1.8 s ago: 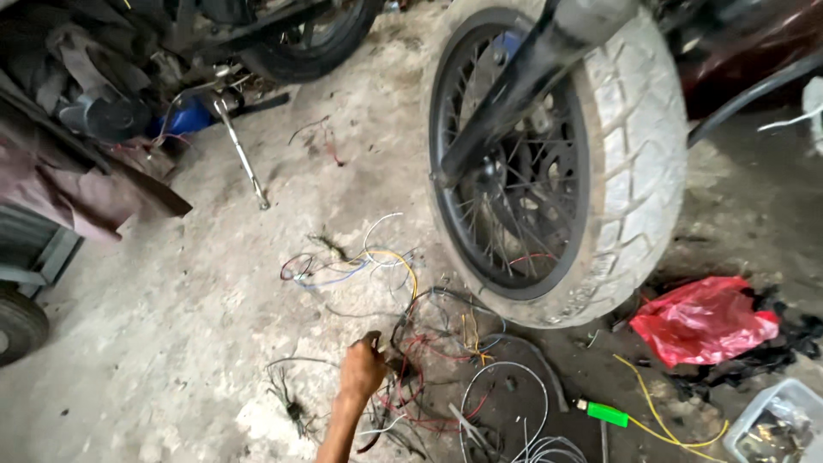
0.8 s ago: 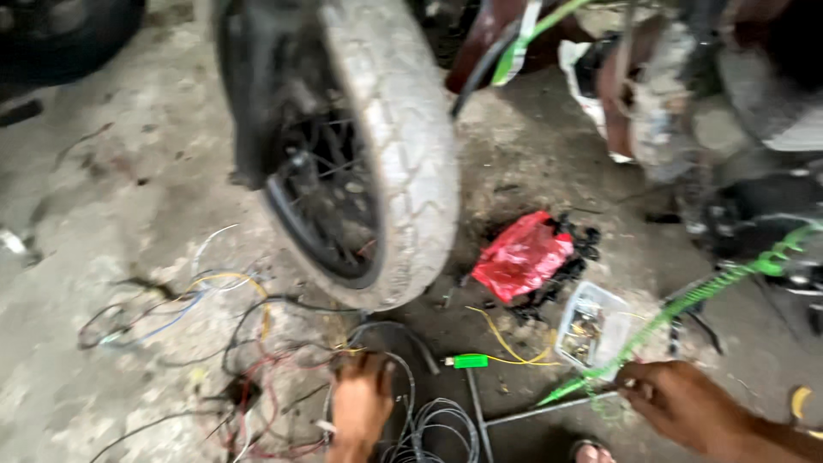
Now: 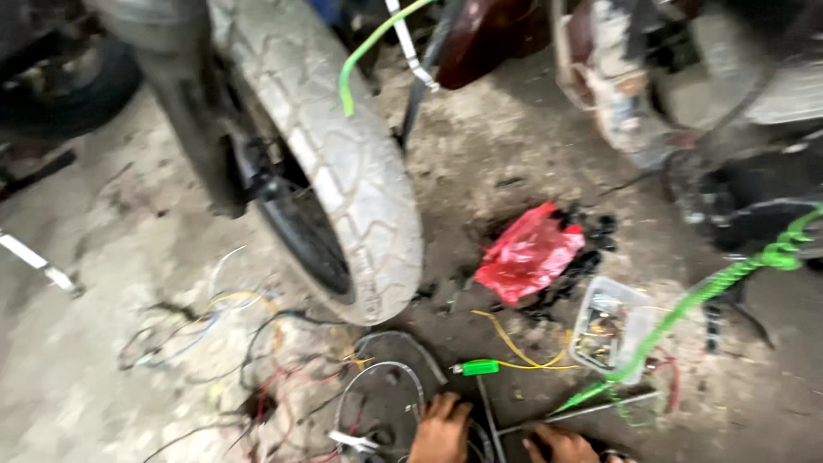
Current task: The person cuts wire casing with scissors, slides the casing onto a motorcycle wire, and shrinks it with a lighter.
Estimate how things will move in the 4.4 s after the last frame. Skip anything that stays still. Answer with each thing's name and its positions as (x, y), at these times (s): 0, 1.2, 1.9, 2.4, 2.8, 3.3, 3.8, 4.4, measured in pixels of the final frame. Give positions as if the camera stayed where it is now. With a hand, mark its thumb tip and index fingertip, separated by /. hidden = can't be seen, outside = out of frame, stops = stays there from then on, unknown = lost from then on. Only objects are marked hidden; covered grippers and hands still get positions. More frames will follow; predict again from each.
black-handled scissors: (364, 445) (364, 445) (364, 445) (364, 445) (364, 445) (364, 445) (357, 431) (370, 378)
left hand: (468, 422)/(468, 402) outside/(367, 455) outside outside outside outside outside outside
right hand: (527, 442)/(526, 426) (466, 427)/(465, 392) (380, 324)/(394, 302) (407, 326)/(400, 290) (400, 434)/(384, 401) (400, 462)/(390, 451) outside/(364, 436) (378, 388)/(375, 391)

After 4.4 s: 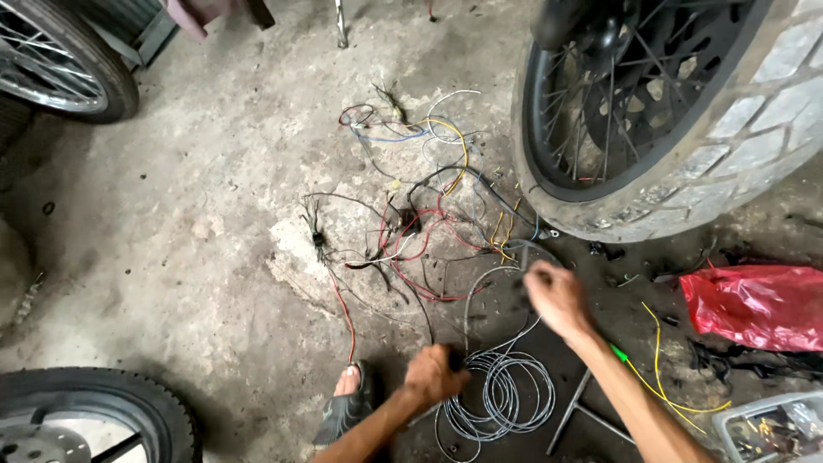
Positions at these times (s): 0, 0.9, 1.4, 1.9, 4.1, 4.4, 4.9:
black-handled scissors: (527, 273) hidden hidden hidden hidden hidden (544, 402)
coil of gray wire: (499, 395) (458, 388) outside outside hidden hidden hidden
long black wire casing: (428, 328) (438, 352) (420, 369) (399, 335) hidden (384, 303) (403, 322)
left hand: (466, 370)/(442, 357) (421, 294)/(417, 301) (400, 298)/(394, 300) (331, 241)/(332, 244) (470, 316)/(478, 311) (428, 272)/(441, 268) (498, 326)/(501, 323)
right hand: (530, 285)/(521, 285) (437, 423)/(460, 389) outside (417, 428)/(408, 413) unknown

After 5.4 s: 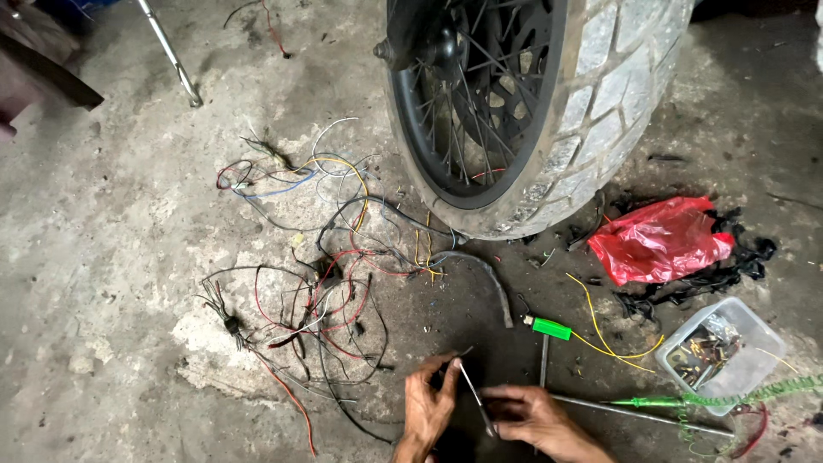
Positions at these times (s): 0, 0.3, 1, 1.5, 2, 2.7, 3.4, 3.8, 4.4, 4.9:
black-handled scissors: (480, 403) (485, 389) (483, 372) (480, 372) (477, 377) (488, 383) (496, 401) hidden hidden hidden
green lighter: (549, 328) (549, 328) (549, 328) (549, 328) (549, 328) (549, 328) (543, 323) (668, 269) hidden hidden
short piece of black wire casing: hidden hidden hidden hidden hidden hidden (451, 343) (511, 289) hidden hidden
left hand: (458, 360)/(461, 354) (456, 354)/(460, 351) (453, 342)/(456, 340) (458, 348)/(460, 345) (454, 351)/(458, 350) (443, 349)/(436, 348) (461, 342)/(461, 338) (521, 294)/(515, 291) unknown
right hand: (492, 432)/(478, 394) (487, 413)/(477, 386) (478, 387)/(468, 367) (473, 388)/(463, 369) (469, 392)/(460, 378) (483, 408)/(489, 380) (523, 366)/(526, 347) (564, 289)/(569, 272) unknown

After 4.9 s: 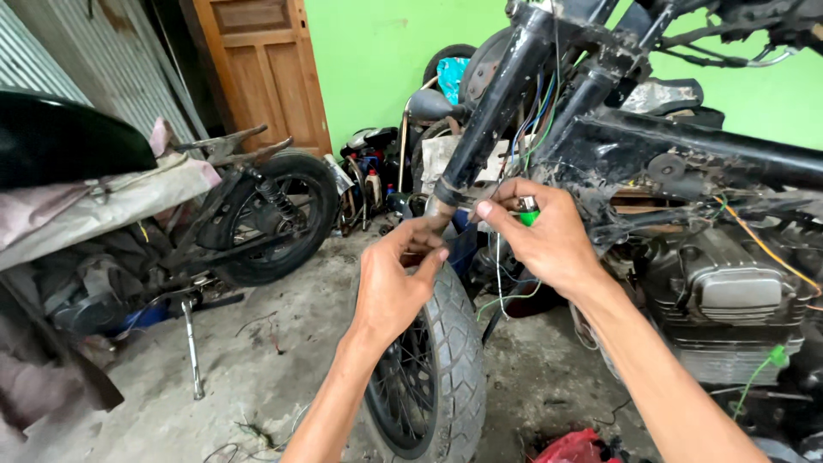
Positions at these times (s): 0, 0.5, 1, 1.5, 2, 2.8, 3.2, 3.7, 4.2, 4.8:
green lighter: (529, 212) (518, 227) (521, 226) (518, 234) (512, 243) (523, 255) (564, 264) (567, 285) (544, 267) (556, 92)
short piece of black wire casing: (449, 242) (457, 238) (458, 236) (456, 237) (463, 230) (487, 230) (542, 140) (526, 34) (516, 35) (502, 29)
thin black motorcycle wire: (480, 212) (476, 220) (477, 219) (476, 224) (477, 220) (490, 226) (532, 201) (518, 165) (510, 133) (508, 20)
left hand: (441, 248)/(441, 224) (449, 246)/(443, 211) (451, 245)/(442, 213) (447, 243)/(447, 223) (460, 238)/(457, 220) (486, 236)/(484, 212) (548, 146)/(534, 127) (530, 42)/(516, 36) (515, 36)/(518, 44) (495, 27)/(499, 39)
right hand: (485, 204)/(486, 208) (473, 210)/(474, 216) (477, 210)/(477, 218) (473, 220)/(474, 224) (468, 233)/(465, 231) (477, 250)/(483, 223) (517, 257)/(524, 242) (514, 285)/(520, 274) (493, 270)/(497, 261) (544, 55)/(526, 91)

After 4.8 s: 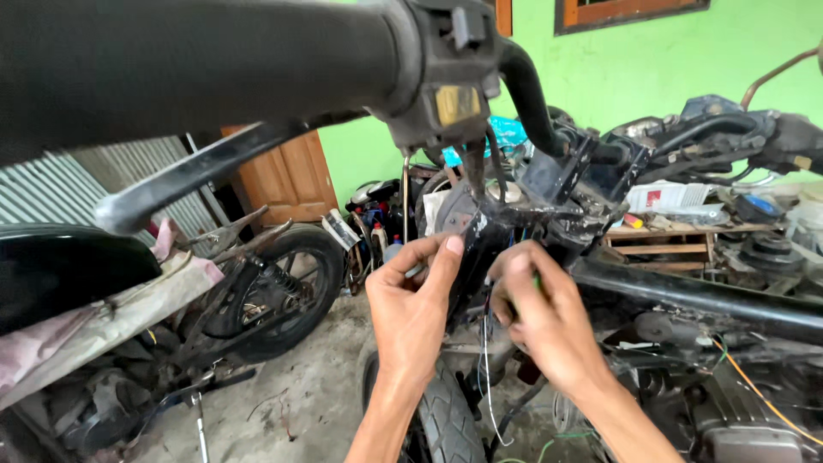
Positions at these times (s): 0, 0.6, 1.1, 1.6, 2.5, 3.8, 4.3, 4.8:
green lighter: (527, 288) (485, 274) (480, 273) (480, 272) (468, 267) (465, 265) (457, 269) (466, 273)
short piece of black wire casing: (463, 235) (457, 234) (457, 233) (456, 231) (444, 242) (443, 246) stops
thin black motorcycle wire: (468, 226) (463, 224) (462, 225) (462, 222) (454, 228) stops
left hand: (454, 239)/(462, 239) (445, 244)/(444, 238) (443, 249)/(438, 233) (446, 244)/(439, 232) (432, 255)/(435, 250) (427, 258)/(432, 265) (431, 263)/(437, 268) (434, 267)/(440, 271)
right hand: (509, 260)/(496, 283) (481, 234)/(455, 288) (476, 230)/(451, 283) (475, 229)/(451, 280) (471, 237)/(451, 269) (479, 248)/(456, 278) (478, 252)/(470, 285) (492, 256)/(472, 286)

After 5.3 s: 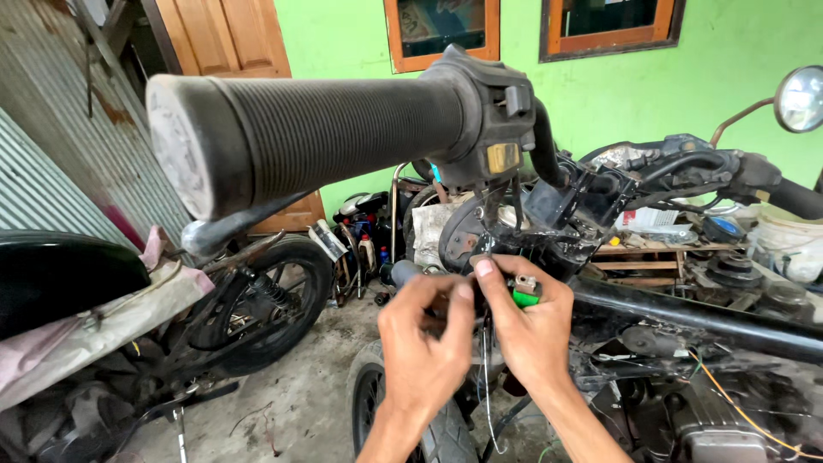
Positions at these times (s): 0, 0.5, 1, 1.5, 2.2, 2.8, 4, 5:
green lighter: (526, 293) (502, 366) (539, 382) (526, 332) (610, 213) (575, 206) (529, 201) (572, 282)
thin black motorcycle wire: (476, 271) (473, 290) (493, 312) (487, 285) (517, 223) (500, 244) (482, 256) (503, 241)
left hand: (471, 290)/(480, 290) (478, 238)/(480, 236) (467, 276)/(465, 286) (468, 222)/(475, 231) (470, 241)/(468, 231) (475, 206)/(478, 156) (448, 169)/(499, 194) (467, 160)/(482, 209)
right hand: (483, 266)/(477, 265) (470, 340)/(466, 325) (495, 377)/(493, 368) (484, 316)/(482, 314) (555, 196)/(552, 186) (527, 187)/(527, 185) (534, 220)/(534, 207) (540, 269)/(543, 250)

